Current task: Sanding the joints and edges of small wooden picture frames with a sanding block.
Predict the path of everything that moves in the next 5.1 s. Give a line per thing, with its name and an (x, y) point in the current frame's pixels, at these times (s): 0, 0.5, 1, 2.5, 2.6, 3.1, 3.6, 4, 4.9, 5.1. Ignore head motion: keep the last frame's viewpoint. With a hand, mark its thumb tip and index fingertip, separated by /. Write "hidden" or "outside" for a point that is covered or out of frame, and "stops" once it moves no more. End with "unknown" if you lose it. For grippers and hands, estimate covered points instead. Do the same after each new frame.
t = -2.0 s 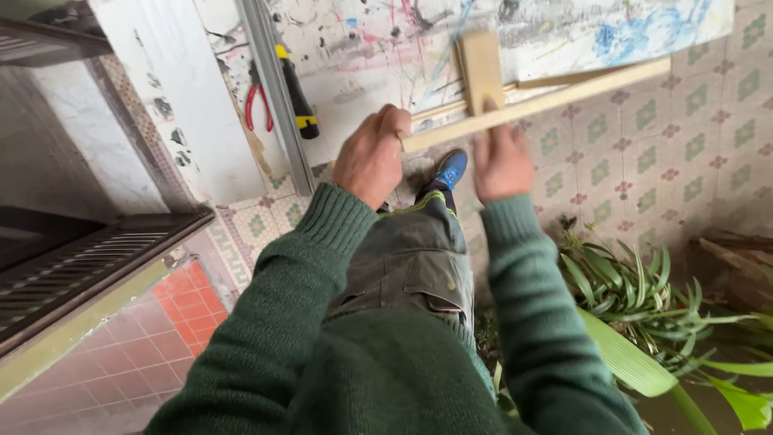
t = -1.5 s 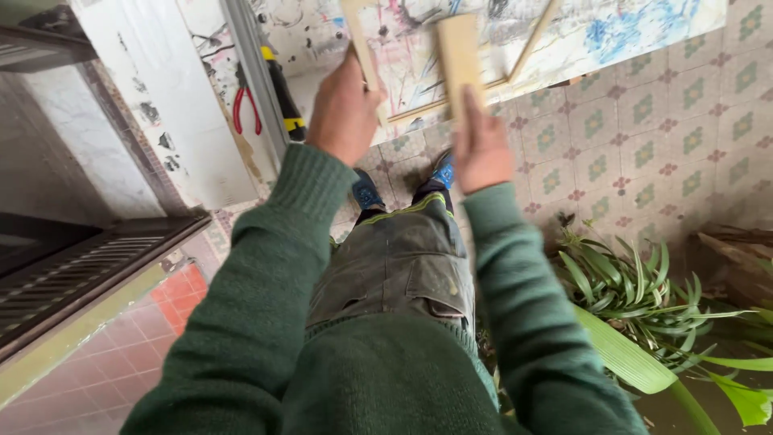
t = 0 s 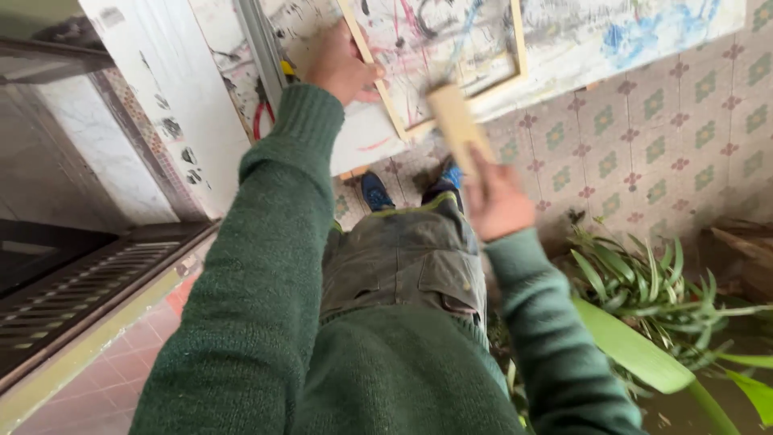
small wooden picture frame: (435, 36) (434, 33) (474, 55) (522, 112) (520, 110) (500, 56) (457, 20) (525, 106) (511, 129) (507, 134)
flat wooden sanding block: (459, 133) (431, 174) (461, 77) (510, 96) (495, 68) (467, 80) (446, 99) (515, 84) (523, 92) (530, 104)
left hand: (380, 68)/(372, 33) (382, 66)/(373, 27) (399, 108)/(396, 86) (415, 156)/(419, 142) (415, 155)/(420, 140) (414, 112)/(412, 103) (403, 78)/(392, 51) (426, 150)/(429, 136) (485, 121)/(491, 113) (486, 120)/(491, 114)
right hand: (464, 178)/(469, 142) (422, 211)/(434, 178) (462, 130)/(481, 96) (497, 150)/(502, 114) (489, 136)/(498, 99) (475, 140)/(479, 106) (468, 147)/(471, 109) (514, 136)/(525, 100) (527, 153)/(536, 117) (532, 161)/(544, 125)

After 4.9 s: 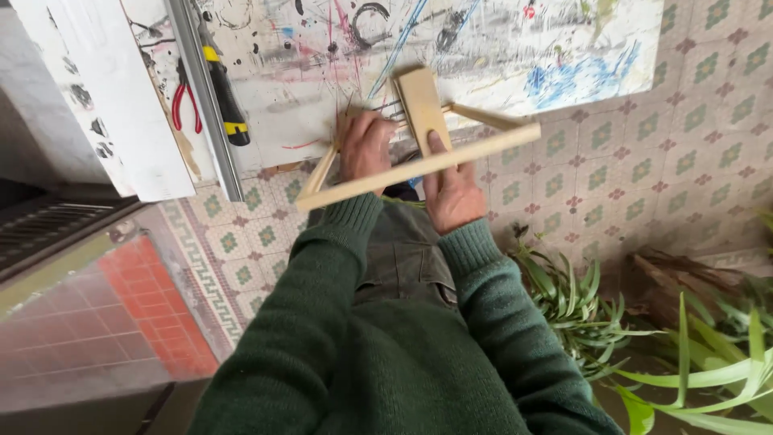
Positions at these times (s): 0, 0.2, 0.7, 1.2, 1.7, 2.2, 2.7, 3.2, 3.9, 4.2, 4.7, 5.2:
small wooden picture frame: (411, 150) (405, 155) (407, 152) (402, 156) (412, 167) (377, 64) (334, 18) (340, 19) (354, 20) (352, 21) (363, 30) (388, 90)
flat wooden sanding block: (425, 115) (431, 126) (426, 108) (399, 116) (426, 106) (378, 101) (379, 126) (437, 111) (463, 112) (437, 84) (423, 84) (365, 126)
left hand: (387, 139)/(391, 132) (386, 138)/(390, 133) (384, 142)/(387, 138) (384, 145)/(387, 140) (368, 195)/(361, 184) (314, 135)/(304, 113) (295, 89)/(247, 25) (299, 78)/(258, 22) (307, 77)/(266, 17) (308, 79)/(265, 19) (311, 96)/(268, 36) (313, 136)/(294, 107)
right hand: (426, 175)/(436, 141) (430, 183)/(442, 150) (431, 162)/(441, 129) (412, 171)/(416, 137) (426, 156)/(438, 124) (394, 160)/(399, 124) (400, 175)/(399, 142) (447, 161)/(446, 128) (481, 163)/(479, 128) (458, 136)/(453, 100) (435, 149)/(436, 108) (387, 167)/(390, 133)

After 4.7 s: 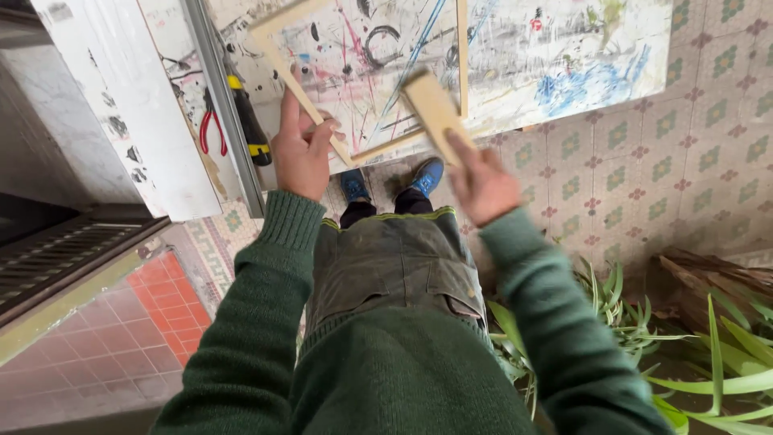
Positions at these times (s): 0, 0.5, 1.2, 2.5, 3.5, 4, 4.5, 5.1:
small wooden picture frame: (382, 66) (405, 122) (419, 161) (384, 284) (388, 224) (384, 217) (329, 320) (331, 364)
flat wooden sanding block: (438, 118) (387, 150) (383, 140) (471, 231) (409, 111) stops
left hand: (332, 127)/(293, 75) (333, 164)/(316, 139) (326, 194)/(326, 184) (309, 307)/(330, 254) (289, 226)/(321, 192) (269, 205)/(290, 178) (318, 290)/(309, 287) (298, 339)/(281, 337)
right hand: (449, 175)/(450, 137) (403, 190)/(406, 158) (391, 195)/(395, 164) (465, 276)/(489, 243) (512, 246)/(532, 171) (473, 236)/(483, 210) (275, 382)/(319, 289) (346, 371)/(368, 304)

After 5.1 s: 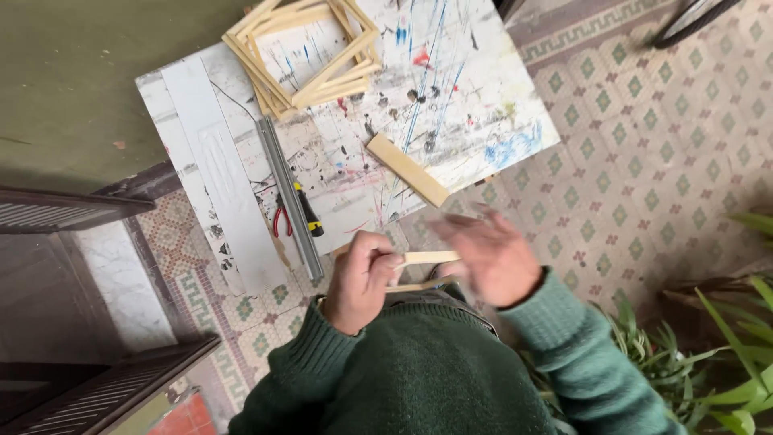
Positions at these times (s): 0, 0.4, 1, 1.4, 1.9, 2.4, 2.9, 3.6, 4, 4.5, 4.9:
small wooden picture frame: (423, 268) (488, 280) (490, 279) (498, 288) (491, 283) (502, 278) (513, 268) (500, 229) (491, 247) (485, 265) (483, 251)
left hand: (398, 255)/(388, 252) (448, 262)/(443, 263) (447, 270)/(444, 275) (434, 293)/(440, 294) (446, 301)/(436, 303) (488, 307)/(470, 307) (492, 300)/(470, 303) (408, 245)/(419, 232) (413, 253)/(413, 241) (489, 271)/(483, 265) (453, 271)/(444, 264)
right hand: (434, 269)/(435, 223) (469, 288)/(463, 224) (525, 265)/(513, 230) (561, 262)/(541, 256) (513, 281)/(520, 268) (529, 242)/(535, 212) (503, 247)/(524, 194) (576, 213)/(561, 203) (571, 225)/(555, 213) (541, 234)/(528, 225) (532, 263)/(577, 205)

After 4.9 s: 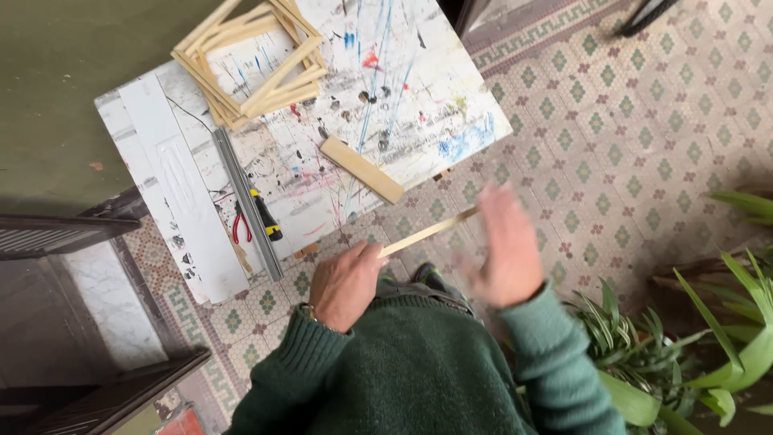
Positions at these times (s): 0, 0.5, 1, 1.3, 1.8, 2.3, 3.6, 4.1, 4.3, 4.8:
small wooden picture frame: (411, 239) (410, 231) (414, 234) (420, 224) (426, 244) (408, 261) (421, 253) (416, 247) (418, 253) (411, 256)
left hand: (381, 260)/(375, 254) (374, 256)/(368, 246) (369, 260)/(364, 246) (374, 262)/(371, 246) (392, 266)/(386, 262) (413, 277)/(397, 274) (386, 279)/(382, 277) (381, 284)/(379, 279) (385, 281)/(382, 273) (391, 286)/(384, 286)
right hand: (450, 248)/(482, 189) (470, 236)/(518, 185) (490, 233)/(523, 181) (472, 217)/(482, 186) (446, 227)/(438, 210) (427, 232)/(434, 188) (438, 227)/(431, 201) (460, 215)/(461, 185) (417, 241)/(416, 190) (434, 221)/(445, 175)

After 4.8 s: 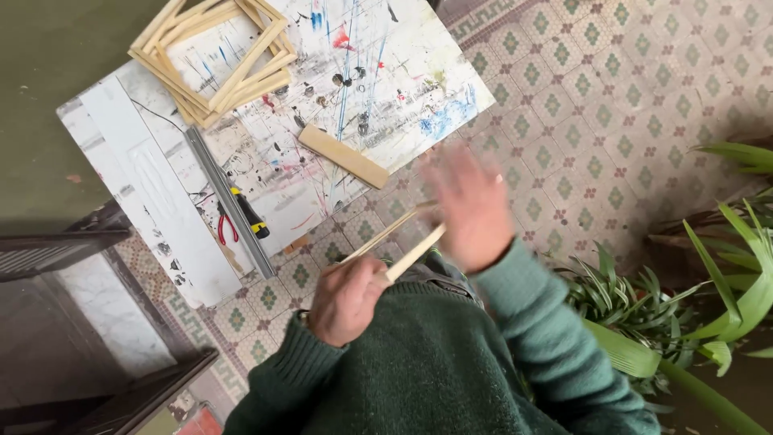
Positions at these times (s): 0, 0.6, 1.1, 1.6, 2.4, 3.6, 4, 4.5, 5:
small wooden picture frame: (402, 245) (396, 243) (391, 250) (406, 238) (393, 242) (400, 246) (417, 225) (401, 238) (405, 228)
left hand: (385, 277)/(378, 278) (374, 287)/(370, 282) (372, 293)/(364, 287) (369, 265)/(358, 260) (418, 271)/(409, 256) (423, 281)/(403, 278) (360, 267)/(353, 265) (394, 275)/(379, 266) (353, 274)/(349, 275)
right hand: (423, 207)/(429, 159) (396, 229)/(384, 196) (438, 201)/(430, 168) (454, 193)/(445, 181) (444, 195)/(439, 168) (414, 215)/(411, 176) (468, 171)/(457, 144) (419, 201)/(414, 186) (441, 174)/(441, 151)

